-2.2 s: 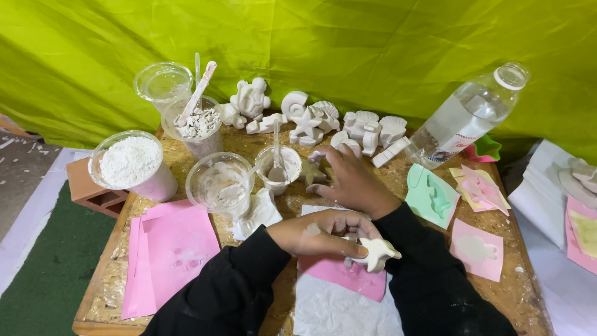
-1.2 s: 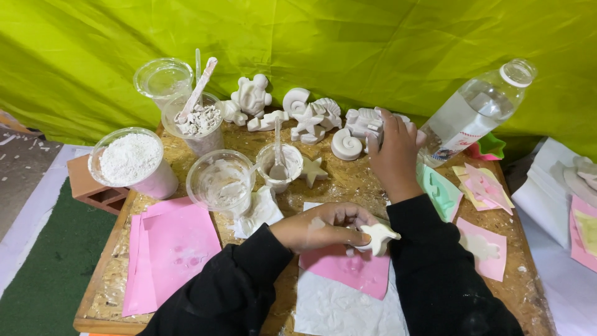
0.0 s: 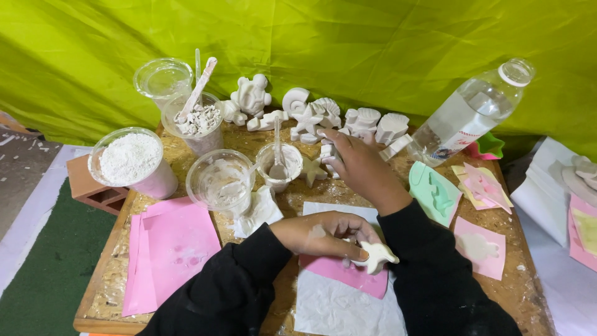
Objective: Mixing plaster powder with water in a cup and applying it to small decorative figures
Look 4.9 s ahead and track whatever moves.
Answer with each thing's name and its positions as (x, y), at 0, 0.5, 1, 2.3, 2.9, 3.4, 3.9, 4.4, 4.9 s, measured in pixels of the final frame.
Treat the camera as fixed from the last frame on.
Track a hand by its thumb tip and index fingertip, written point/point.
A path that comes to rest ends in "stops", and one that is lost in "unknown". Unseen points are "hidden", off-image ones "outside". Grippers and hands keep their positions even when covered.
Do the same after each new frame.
smooth white plaster starfish: (377, 255) (378, 252) (377, 246) (377, 246) (375, 229) (369, 209) (367, 197) (360, 200) (374, 178)
long ridged plaster figure: (396, 147) (396, 147) (396, 147) (381, 167) (376, 157) stops
left hand: (369, 259)/(381, 249) (369, 256)/(380, 245) (368, 252)/(378, 240) (367, 252)/(377, 241) (365, 236)/(372, 225) (358, 218)/(362, 204) (359, 209)/(358, 187) (360, 197)/(349, 176) (343, 177)/(353, 185)
right hand: (329, 161)/(325, 134) (323, 162)/(312, 139) (326, 157)/(318, 133) (384, 178)/(379, 166) (372, 168)/(373, 149) (375, 167)/(376, 149) (366, 223)/(352, 161) (363, 216)/(347, 192) (388, 164)/(383, 141)

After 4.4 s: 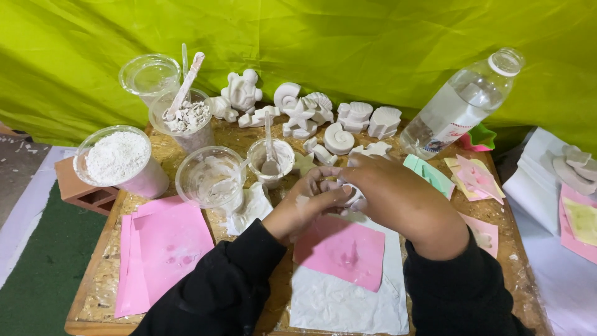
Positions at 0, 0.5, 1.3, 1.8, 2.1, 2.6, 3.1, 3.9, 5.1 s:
smooth white plaster starfish: (353, 194) (367, 171) (384, 145) stops
striped plaster fish: (354, 115) (354, 115) (354, 115) (354, 115) (354, 115) (354, 115) (350, 117) (341, 172) (338, 190)
left hand: (353, 191)/(342, 171) (336, 171)/(346, 179) (339, 182)/(347, 189) (349, 197)/(349, 205) (353, 199)/(350, 209) (350, 204)/(349, 209) (350, 203)/(347, 210) (339, 163)/(327, 161) (338, 181)/(347, 176)
right hand: (357, 210)/(340, 187) (381, 158)/(376, 135) (378, 159)/(375, 138) (395, 134)/(383, 118) (424, 108)/(408, 88) (368, 121)/(351, 108) (362, 126)/(350, 103) (355, 188)/(327, 166) (358, 129)/(341, 118)

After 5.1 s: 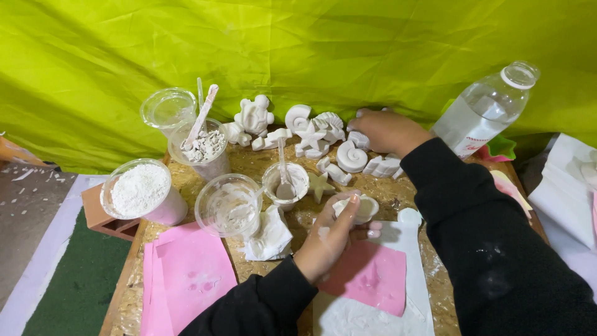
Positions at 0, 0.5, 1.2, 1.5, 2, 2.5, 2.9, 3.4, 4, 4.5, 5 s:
plaster spiral snail shell: (351, 157) (351, 157) (351, 157) (351, 157) (351, 156) (357, 147) (359, 141) stops
striped plaster fish: (355, 208) (357, 210) (357, 209) (358, 213) (363, 223) (364, 224) (364, 225) (364, 225) (365, 227) (364, 226) (368, 232)
plaster scallop shell: (358, 138) (390, 133) (394, 141) (398, 137) (404, 130) stops
left hand: (354, 199)/(362, 193) (357, 199)/(365, 196) (357, 199)/(358, 193) (361, 204)/(360, 200) (381, 227)/(371, 214) (381, 228)/(371, 220) (381, 230)/(367, 217) (380, 230)/(369, 219) (384, 231)/(375, 218) (381, 232)/(357, 205) (382, 242)/(376, 228)
right hand: (370, 144)/(353, 133) (419, 123)/(377, 123) (416, 129)/(394, 133) (375, 149)/(363, 132) (347, 171)/(351, 137) (355, 159)/(364, 136) (356, 149)/(367, 127) (348, 144)/(355, 124) (329, 171)/(327, 150) (341, 168)/(336, 155) (320, 156)/(306, 128)

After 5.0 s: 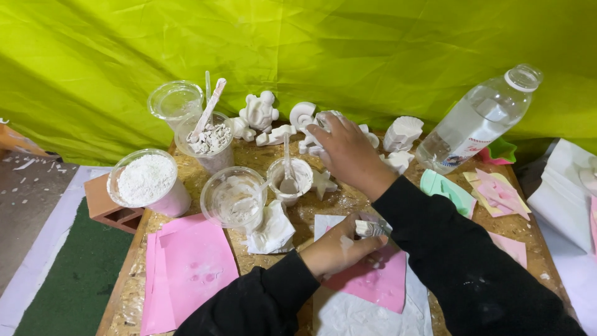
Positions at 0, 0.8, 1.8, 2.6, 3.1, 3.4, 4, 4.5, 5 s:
striped plaster fish: (371, 228) (374, 231) (372, 231) (374, 233) (364, 213) (357, 203) (360, 204) (352, 147) (317, 144)
textured white plaster starfish: (314, 134) (300, 154) (301, 159) stops
beige star figure: (323, 183) (323, 183) (323, 183) (311, 157) hidden hidden hidden hidden hidden
left hand: (385, 239)/(379, 226) (388, 243)/(380, 231) (386, 242)/(381, 228) (387, 248)/(380, 230) (354, 193)/(373, 198) (337, 179)/(367, 191) (342, 181)/(354, 187) (340, 187)/(369, 203) (334, 189)/(363, 208)
right hand: (325, 153)/(311, 126) (333, 166)/(288, 140) (334, 198)/(308, 158) (319, 166)/(288, 132) (350, 151)/(342, 116) (363, 224)/(357, 185) (362, 227)/(360, 197) (347, 164)/(349, 136) (323, 160)/(319, 134)

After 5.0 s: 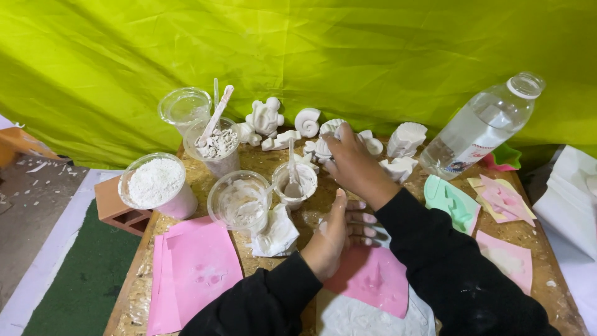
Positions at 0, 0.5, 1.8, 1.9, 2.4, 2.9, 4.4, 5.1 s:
ribbed plaster crab figure: (331, 131) (331, 131) (349, 133) (350, 135) (345, 136) (353, 124) (403, 165) (389, 168)
left hand: (339, 192)/(367, 211) (337, 191)/(365, 208) (367, 213)/(368, 221) (366, 212)/(366, 221) (367, 213)/(367, 221) (368, 215)/(368, 221) (369, 215)/(372, 223) (373, 217)/(371, 228)
right hand: (328, 164)/(324, 138) (332, 160)/(321, 136) (340, 144)/(338, 129) (342, 146)/(340, 128) (345, 149)/(344, 130) (355, 136)/(356, 125) (407, 172)/(394, 155) (360, 157)/(360, 130)

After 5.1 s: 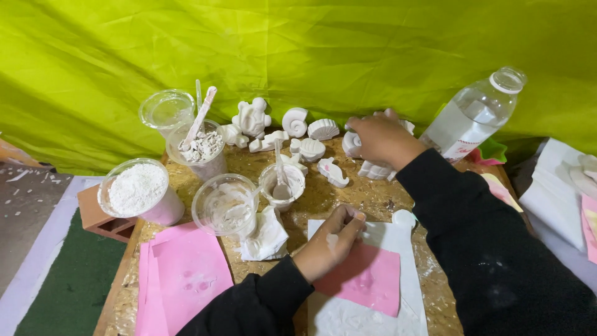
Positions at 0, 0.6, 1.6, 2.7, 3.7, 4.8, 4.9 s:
plaster seahorse: (332, 173) (332, 173) (332, 173) (332, 173) (335, 167) (340, 157) (338, 154)
left hand: (361, 215)/(360, 226) (363, 216)/(360, 228) (364, 217)/(362, 229) (376, 235)/(368, 245) (380, 268)/(361, 268) (379, 269)/(373, 265) (377, 269)/(375, 265)
right hand: (348, 155)/(347, 128) (359, 148)/(354, 135) (328, 130)/(333, 117) (356, 128)/(350, 121) (335, 175)/(344, 166) (338, 171)/(354, 155) (336, 168)/(351, 148)

